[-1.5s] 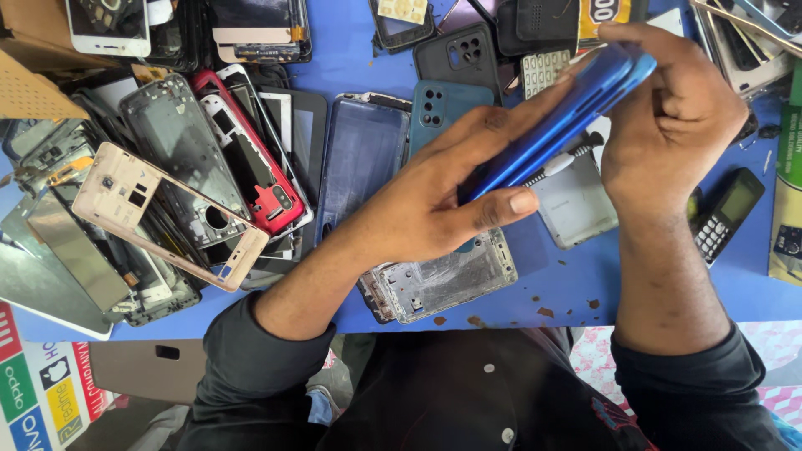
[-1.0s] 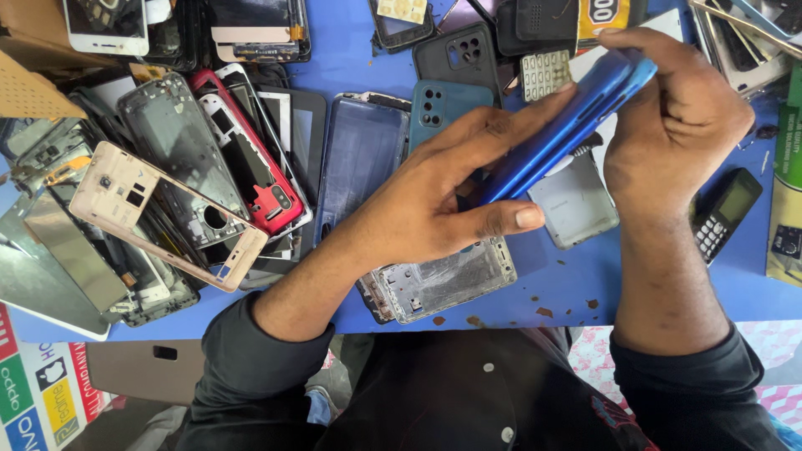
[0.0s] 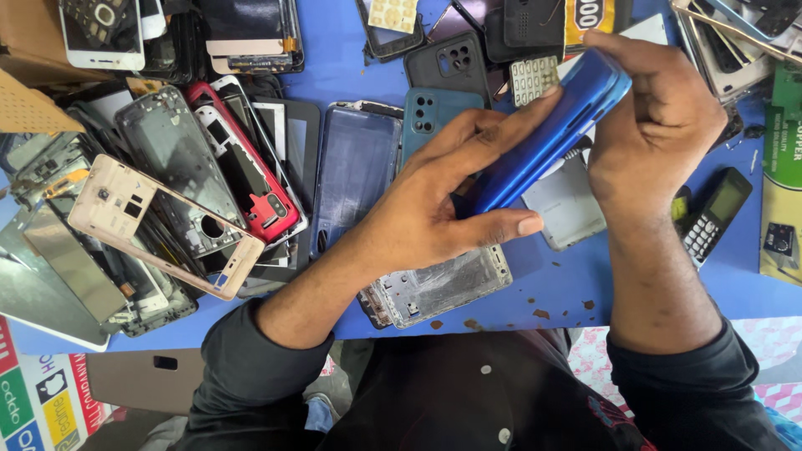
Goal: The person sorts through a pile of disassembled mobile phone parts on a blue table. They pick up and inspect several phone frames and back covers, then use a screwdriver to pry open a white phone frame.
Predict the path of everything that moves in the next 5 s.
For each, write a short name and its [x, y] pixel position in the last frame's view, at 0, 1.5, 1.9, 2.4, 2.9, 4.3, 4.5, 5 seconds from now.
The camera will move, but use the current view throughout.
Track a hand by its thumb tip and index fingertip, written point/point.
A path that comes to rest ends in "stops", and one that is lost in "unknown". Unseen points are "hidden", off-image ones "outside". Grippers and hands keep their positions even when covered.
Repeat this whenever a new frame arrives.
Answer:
pair of bright blue phone back covers: [551, 135] [549, 185] [544, 169] [560, 185] [579, 180] [564, 194] stops
left hand: [536, 239]/[536, 119] [534, 270]/[558, 164] [537, 262]/[563, 152] [543, 258]/[565, 163] [550, 256]/[578, 158] [556, 272]/[576, 160] [555, 273]/[575, 161] [555, 274]/[575, 176]
right hand: [607, 65]/[602, 43] [623, 176]/[599, 124] [626, 149]/[604, 81] [653, 134]/[638, 83] [679, 143]/[666, 70] [654, 109]/[625, 75] [655, 126]/[629, 82] [656, 128]/[635, 86]

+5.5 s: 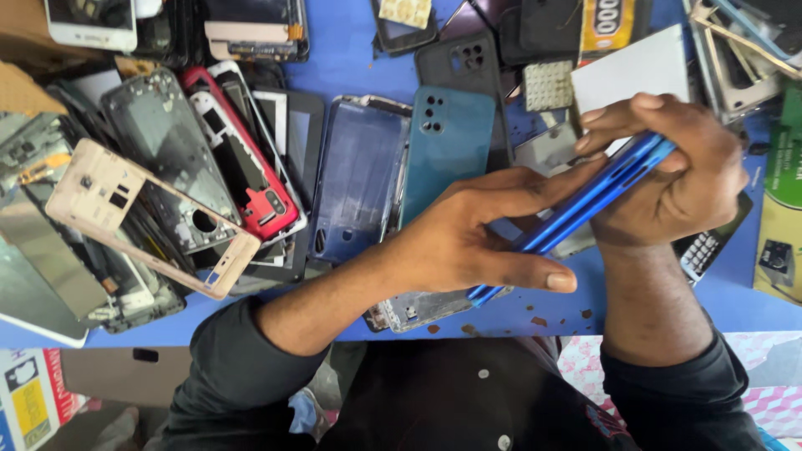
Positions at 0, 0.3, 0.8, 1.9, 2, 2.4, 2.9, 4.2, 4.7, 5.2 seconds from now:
pair of bright blue phone back covers: [579, 210] [577, 209] [548, 132] [567, 168] [560, 184] [539, 196] [547, 201] [516, 213] [531, 256] [534, 259]
left hand: [558, 293]/[581, 208] [562, 290]/[575, 213] [543, 231]/[535, 124] [519, 232]/[554, 152] [515, 226]/[546, 150] [516, 205]/[536, 89] [496, 181]/[545, 110] [493, 177]/[512, 97] [491, 190]/[521, 134] [495, 199]/[523, 131]
right hand: [669, 145]/[652, 99] [673, 143]/[651, 92] [627, 182]/[635, 29] [511, 237]/[648, 80] [497, 236]/[646, 90] [490, 232]/[607, 109] [494, 231]/[634, 118] [471, 244]/[583, 144] [454, 254]/[519, 138] [461, 265]/[516, 154]

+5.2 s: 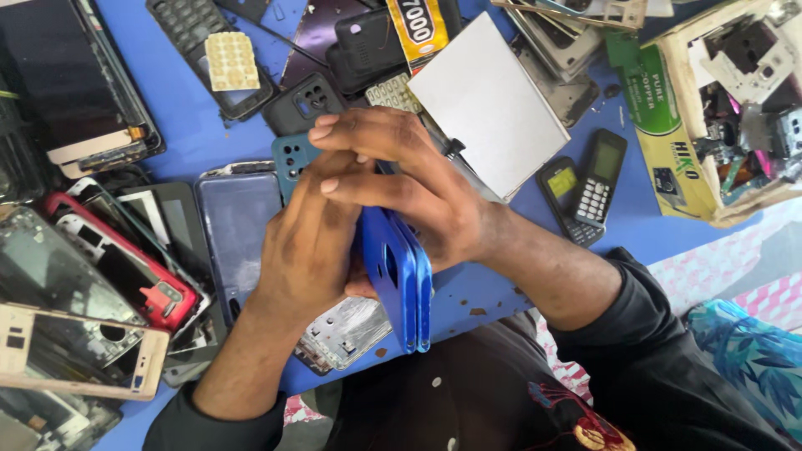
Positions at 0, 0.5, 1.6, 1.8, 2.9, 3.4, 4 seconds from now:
pair of bright blue phone back covers: [395, 269] [458, 177] [542, 45] [501, 66] [462, 85] stops
teal phone back cover: [298, 163] [298, 163] [298, 163] [298, 163] [343, 143] outside [470, 31]
black phone back cover: [305, 108] [305, 108] [305, 108] [305, 108] [305, 108] [305, 108] [331, 148]
left hand: [376, 215]/[363, 153] [404, 262]/[362, 154] [333, 167]/[296, 130] [304, 164]/[253, 125] [286, 145]/[265, 135] [231, 131]/[208, 124] [343, 169]/[291, 128]
right hand: [343, 293]/[333, 185] [408, 276]/[397, 131] [517, 83]/[574, 7] [492, 104]/[519, 35] [388, 181]/[385, 136] [527, 28]/[516, 26] [489, 84]/[477, 52]

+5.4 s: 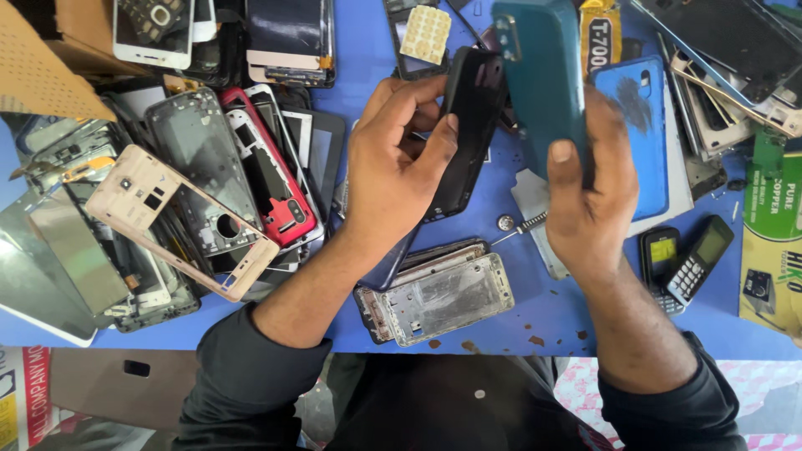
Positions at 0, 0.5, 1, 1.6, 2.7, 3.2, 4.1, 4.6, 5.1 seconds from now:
teal phone back cover: [541, 85] [506, 103] [507, 86] [551, 98] [624, 101] [606, 205] [490, 194] [673, 57] [556, 84]
black phone back cover: [466, 132] [482, 123] [485, 102] [507, 124] [458, 112] [452, 113] [426, 106] [410, 110] [470, 116]
left hand: [451, 123]/[448, 83] [489, 156]/[460, 103] [500, 167]/[423, 52] [518, 191]/[470, 72] [407, 145]/[442, 59] [387, 128]/[444, 73] [342, 100]/[450, 65] [340, 102]/[432, 50] [481, 152]/[436, 46]
right hand: [557, 146]/[578, 99] [495, 193]/[499, 127] [531, 166]/[547, 129] [552, 180]/[557, 151] [628, 169]/[645, 134] [561, 155]/[563, 144] [548, 152]/[540, 138] [659, 100]/[680, 89] [528, 166]/[557, 155]

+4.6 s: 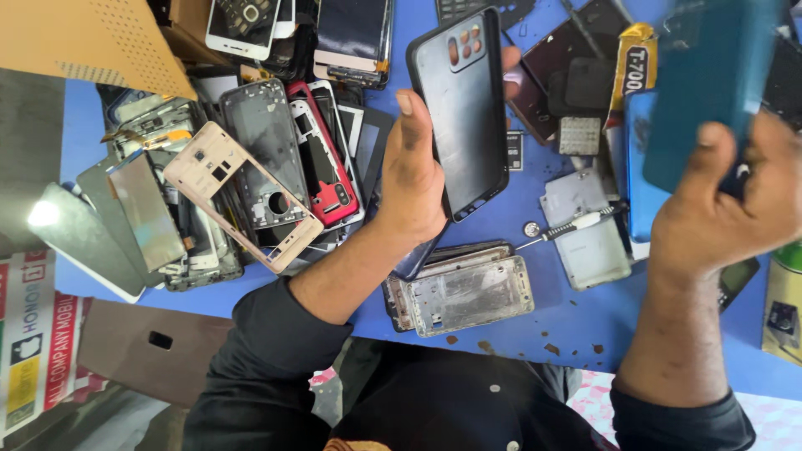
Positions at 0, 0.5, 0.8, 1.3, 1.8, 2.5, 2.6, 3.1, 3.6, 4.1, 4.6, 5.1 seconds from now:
teal phone back cover: [708, 88] [594, 106] [543, 138] [527, 141] [526, 142] [530, 140] [531, 139] [508, 125] [584, 108] [589, 116] [546, 115] [546, 115]
black phone back cover: [461, 113] [513, 124] [503, 117] [497, 119] [488, 121] [489, 118] [493, 120] [467, 122] [529, 120] stops
navy blue phone back cover: [414, 261] [414, 261] [414, 261] [414, 261] [414, 261] [414, 261] [414, 261] [414, 261] [414, 261] [461, 163] [431, 106] [512, 137]
left hand: [401, 100]/[483, 64] [520, 158]/[486, 61] [521, 186]/[502, 65] [521, 187]/[494, 67] [523, 188]/[484, 72] [523, 193]/[488, 73] [525, 194]/[492, 73] [507, 160]/[474, 62] [481, 111]/[447, 68] [473, 200]/[439, 141] [417, 121]/[413, 94] [488, 132]/[477, 119]
right hand: [691, 125]/[713, 117] [559, 180]/[588, 172] [540, 189]/[550, 172] [530, 217]/[530, 146] [505, 223]/[521, 144] [501, 237]/[523, 145] [503, 234]/[526, 142] [502, 226]/[521, 141] [571, 174]/[606, 125] [581, 173]/[613, 118] [645, 159]/[631, 149] [592, 178]/[619, 131]

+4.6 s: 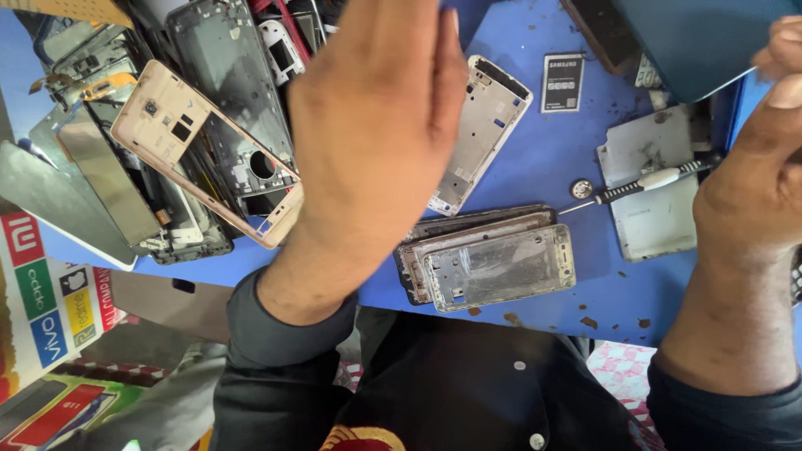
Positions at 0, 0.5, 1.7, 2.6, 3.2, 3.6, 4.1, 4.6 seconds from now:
navy blue phone back cover: [466, 19] [599, 74] outside outside [705, 31] stops
white phone frame: [482, 132] [482, 132] hidden [435, 155] [520, 109] [551, 107] [546, 74] [577, 56]
left hand: [440, 39]/outside [551, 55]/[535, 34] [544, 131]/[510, 94] [517, 108]/[516, 79] [494, 115]/[513, 27] [553, 149]/[576, 12] [518, 56]/outside [540, 88]/outside
right hand: [779, 86]/[756, 69] [701, 123]/[753, 43] outside [754, 50]/outside outside [682, 96]/[700, 60] [560, 190]/[583, 97] [593, 138]/[607, 102]

